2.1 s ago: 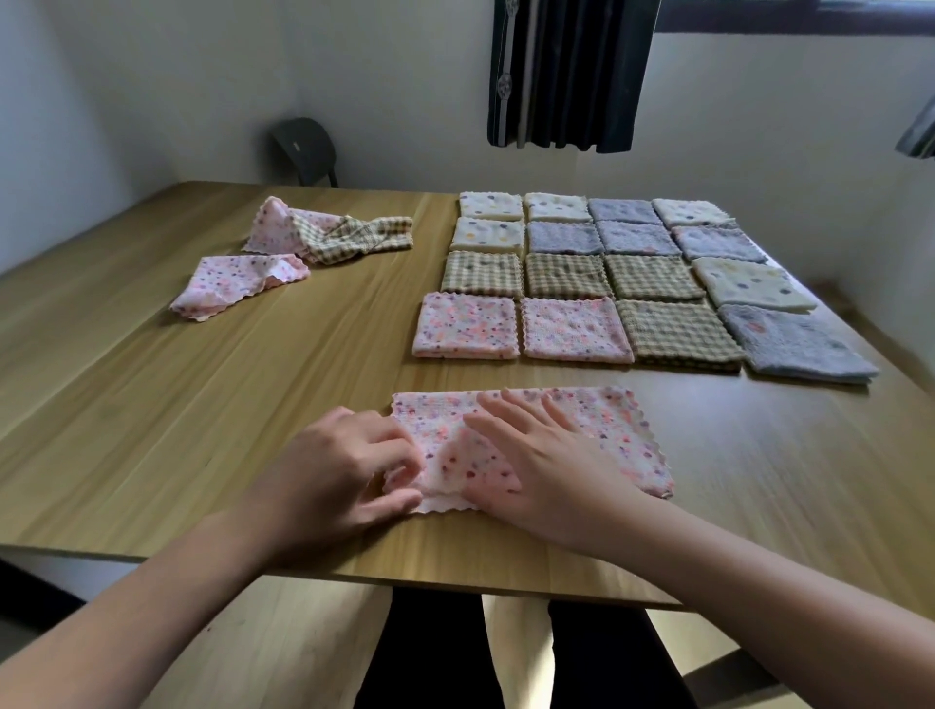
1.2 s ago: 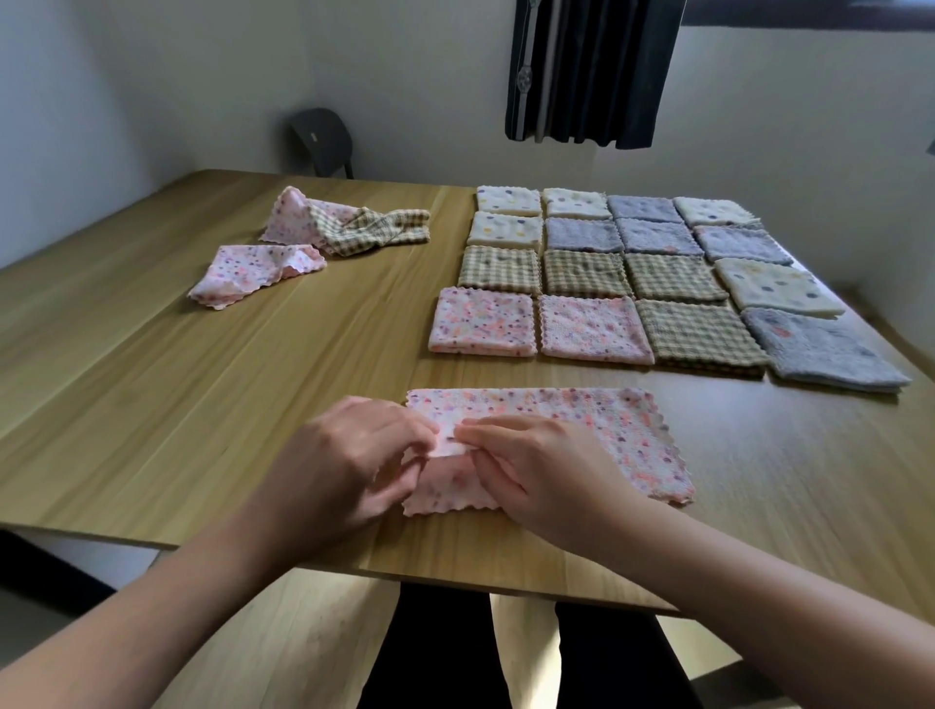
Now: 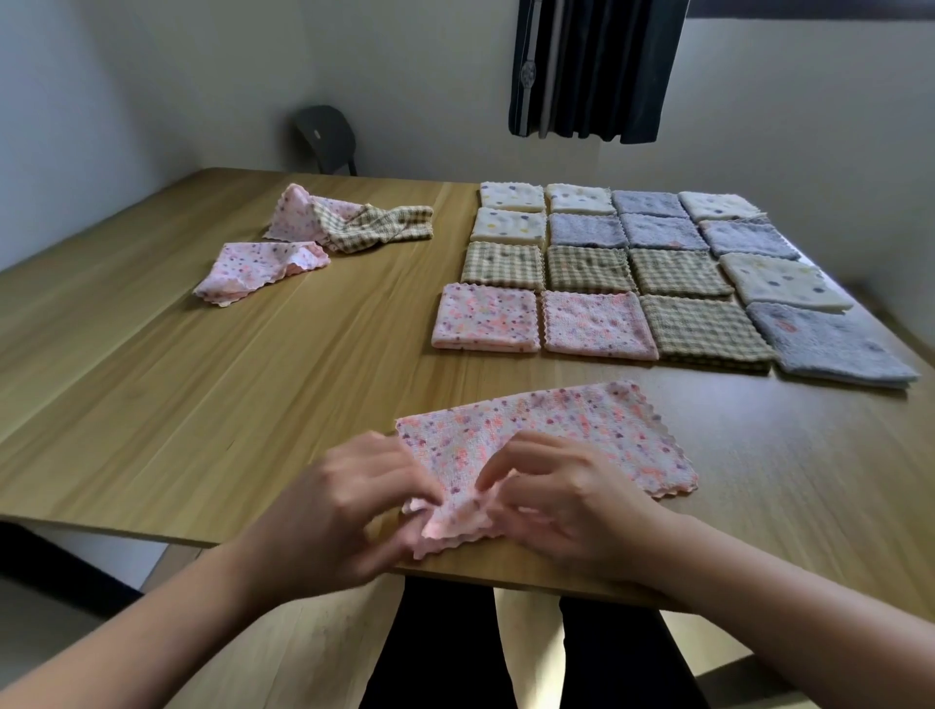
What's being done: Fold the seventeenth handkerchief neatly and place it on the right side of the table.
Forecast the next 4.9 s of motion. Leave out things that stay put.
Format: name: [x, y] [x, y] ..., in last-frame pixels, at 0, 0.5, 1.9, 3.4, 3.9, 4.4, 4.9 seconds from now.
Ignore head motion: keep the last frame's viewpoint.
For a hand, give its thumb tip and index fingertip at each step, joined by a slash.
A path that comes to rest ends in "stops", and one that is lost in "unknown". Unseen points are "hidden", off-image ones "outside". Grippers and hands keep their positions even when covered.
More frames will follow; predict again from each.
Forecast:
pink dotted handkerchief: [541, 456] [543, 460] [534, 462] [548, 462] [556, 455] [568, 460] [555, 452]
left hand: [432, 501]/[434, 502] [488, 501]/[462, 395] [483, 407]/[486, 419] [535, 455]/[497, 377] [502, 416]/[503, 416] [530, 444]/[561, 450] [502, 420]/[505, 452]
right hand: [481, 490]/[497, 507] [509, 472]/[504, 398] [579, 437]/[540, 422] [547, 448]/[545, 386] [559, 418]/[529, 367] stops

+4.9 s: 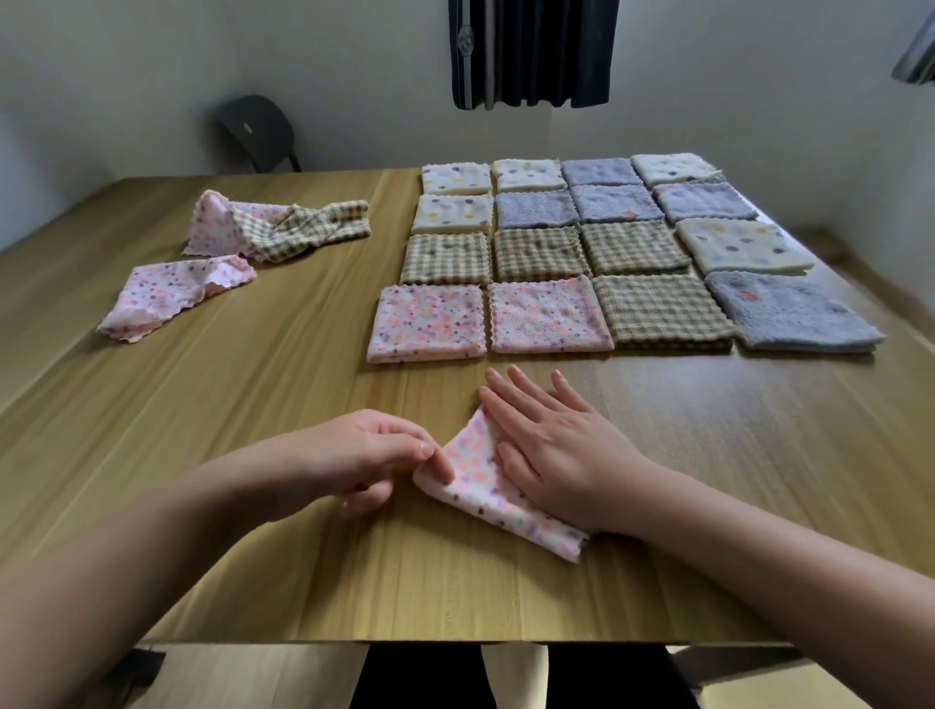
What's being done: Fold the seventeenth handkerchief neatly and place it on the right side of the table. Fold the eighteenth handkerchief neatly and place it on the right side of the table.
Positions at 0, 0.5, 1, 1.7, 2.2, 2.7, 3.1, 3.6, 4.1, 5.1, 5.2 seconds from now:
pink dotted handkerchief: [504, 475] [519, 498] [526, 491] [505, 470] [512, 478] [522, 484] [518, 490] [495, 495] [619, 456] [811, 378] [811, 378]
left hand: [440, 448]/[448, 483] [477, 435]/[484, 417] [519, 459]/[522, 385] [455, 406]/[469, 401] [475, 399]/[500, 354] [521, 443]/[520, 379] [536, 468]/[514, 372] [410, 429]/[400, 349] [428, 445]/[422, 372] [375, 384]/[376, 359] [345, 347]/[343, 332]
right hand: [500, 440]/[477, 380] [536, 439]/[517, 412] [622, 434]/[602, 452] [601, 377]/[581, 375] [571, 417]/[542, 394] [556, 524]/[510, 429] [590, 469]/[562, 416] [502, 458]/[515, 460] [576, 451]/[561, 385] [630, 375]/[603, 313] [526, 352]/[514, 300]

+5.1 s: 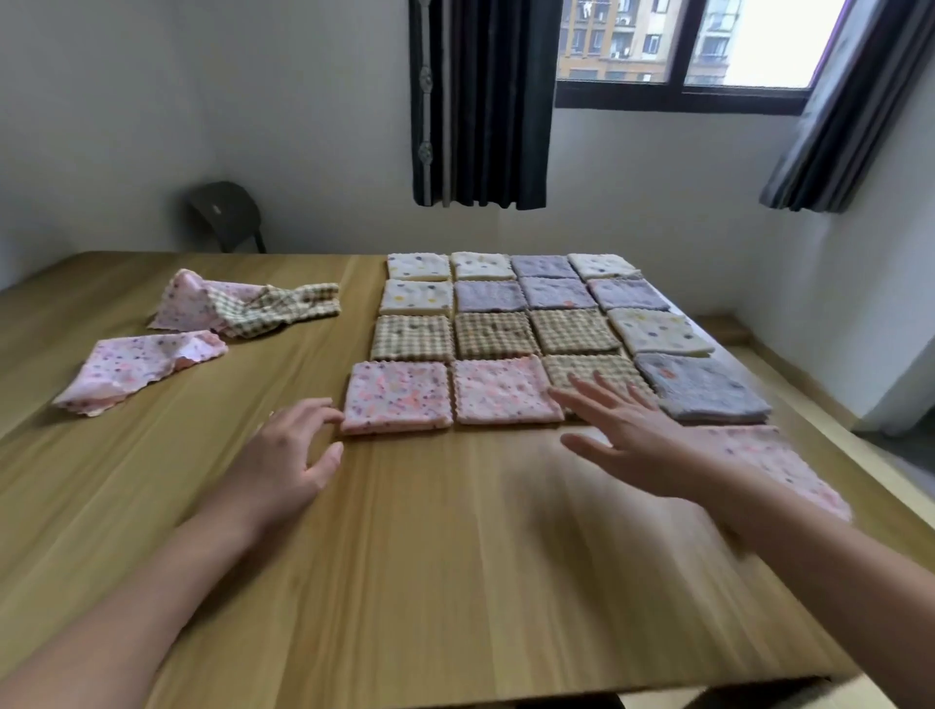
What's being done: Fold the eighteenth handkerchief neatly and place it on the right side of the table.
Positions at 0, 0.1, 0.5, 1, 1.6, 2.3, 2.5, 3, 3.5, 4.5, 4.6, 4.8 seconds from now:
green checked handkerchief: [273, 308] [273, 308] [273, 308] [262, 292] [347, 325] [446, 392] [432, 424] [439, 432] [452, 427] [479, 505] stops
left hand: [345, 447]/[343, 425] [314, 414]/[311, 401] [241, 352]/[240, 334] [241, 280]/[248, 282] [327, 269]/[318, 263] [400, 361]/[403, 375] [401, 382]/[396, 386] [431, 383]/[410, 387] [441, 403]/[419, 394] [389, 383]/[377, 384] [415, 414]/[402, 405] [440, 474]/[424, 482]
right hand: [565, 432]/[542, 382] [480, 414]/[468, 371] [277, 338]/[277, 312] [281, 297]/[278, 285] [370, 287]/[359, 305] [469, 372]/[475, 329] [423, 435]/[429, 361] [457, 385]/[453, 397] [486, 374]/[479, 390] [547, 458]/[551, 476] [554, 456]/[563, 464] [572, 470]/[568, 443]

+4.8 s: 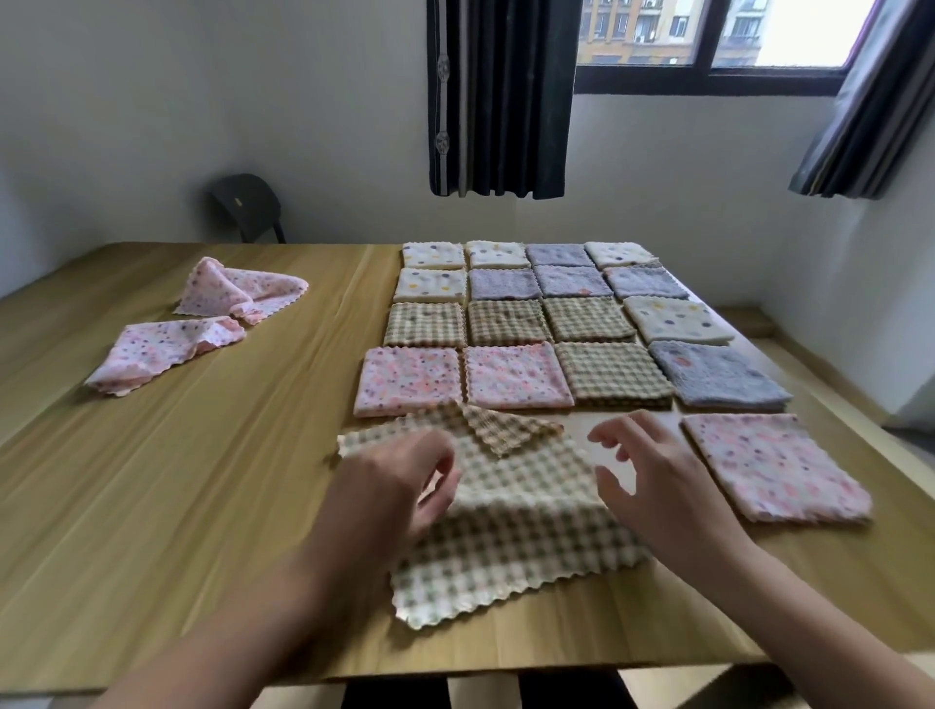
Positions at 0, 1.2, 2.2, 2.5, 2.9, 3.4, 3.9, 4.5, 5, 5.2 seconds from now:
green checked handkerchief: [497, 509] [491, 420] [487, 527] [487, 479] [488, 475] [482, 478] [499, 533] [511, 559] [513, 555] [514, 506]
left hand: [457, 469]/[440, 476] [370, 355]/[375, 382] [370, 492]/[398, 507] [397, 419]/[379, 450] [407, 416]/[392, 414] [463, 486]/[464, 419] [426, 502]/[428, 476] [441, 698]/[459, 558] [442, 595]/[454, 564] [468, 485]/[475, 489]
right hand: [592, 468]/[589, 441] [595, 367]/[598, 378] [602, 502]/[602, 540] [578, 435]/[606, 460] [565, 439]/[567, 426] [485, 480]/[489, 425] [549, 484]/[526, 447] [511, 686]/[485, 574] [546, 589]/[501, 589] [561, 490]/[534, 497]

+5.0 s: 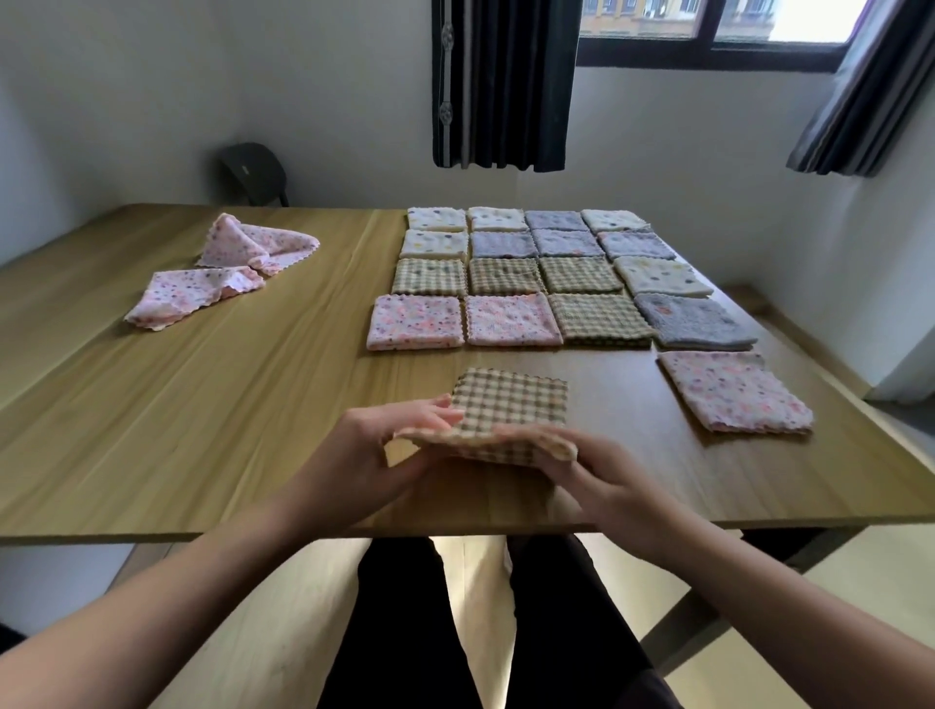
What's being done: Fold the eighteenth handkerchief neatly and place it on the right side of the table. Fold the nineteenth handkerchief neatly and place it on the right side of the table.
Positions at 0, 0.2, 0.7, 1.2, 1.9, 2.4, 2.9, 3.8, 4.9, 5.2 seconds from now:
green checked handkerchief: [504, 421] [506, 398] [509, 411] [513, 414] [514, 421] [508, 416] [511, 413] [618, 391] [632, 383] [632, 383]
left hand: [448, 451]/[457, 434] [469, 379]/[475, 383] [472, 373]/[469, 390] [485, 361]/[469, 325] [510, 408]/[496, 360] [501, 410]/[493, 358] [445, 369]/[438, 339] [447, 375]/[439, 343] [329, 324]/[326, 305] [242, 300]/[231, 275]
right hand: [529, 443]/[494, 441] [546, 383]/[523, 389] [548, 389]/[526, 396] [561, 377]/[563, 374] [523, 409]/[520, 366] [509, 408]/[499, 363] [495, 406]/[484, 362] [582, 380]/[584, 343] [431, 313]/[427, 287] [312, 290]/[311, 273]

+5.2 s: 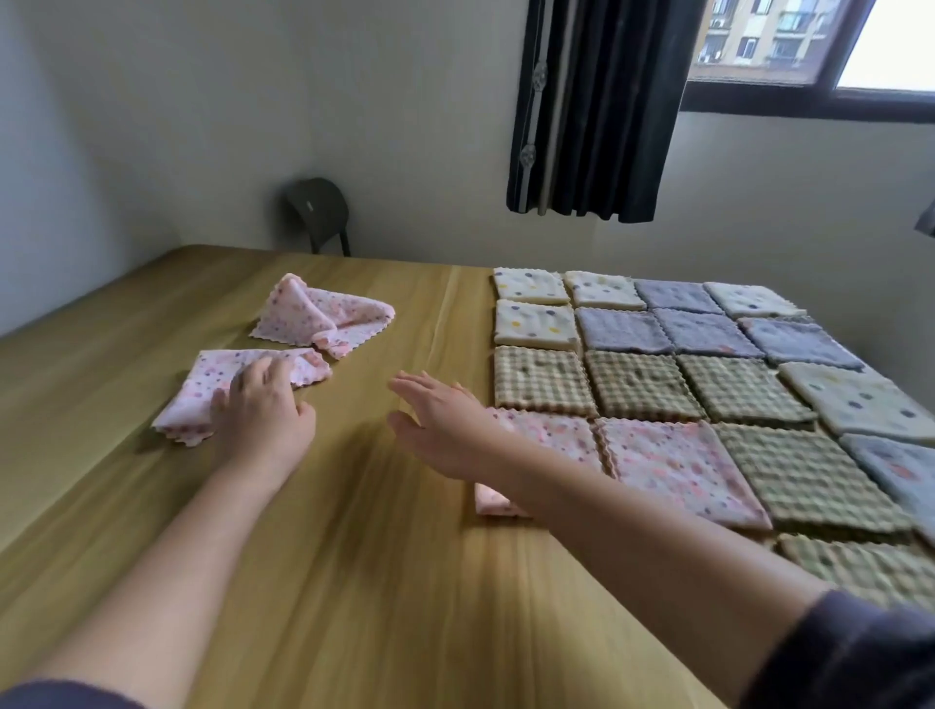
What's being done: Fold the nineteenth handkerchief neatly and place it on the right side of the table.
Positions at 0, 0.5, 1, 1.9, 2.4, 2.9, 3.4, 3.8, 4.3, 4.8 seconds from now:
pink dotted handkerchief: [226, 384] [298, 373] [416, 398] outside outside [632, 665] outside outside outside [654, 665]
left hand: [296, 404]/[285, 367] [282, 361]/[286, 360] [361, 307]/[349, 315] [616, 565]/[531, 475] [555, 449]/[543, 448] [492, 488]/[484, 454] outside/[556, 646] outside [475, 636]/[479, 638] [470, 565]/[471, 581]
right hand: [391, 408]/[388, 377] [324, 364]/[325, 364] [496, 341]/[474, 322] [859, 407]/[866, 441] [869, 443]/[845, 459] [708, 484]/[693, 458] outside/[696, 615] outside [776, 628]/[806, 664] [720, 547]/[727, 564]

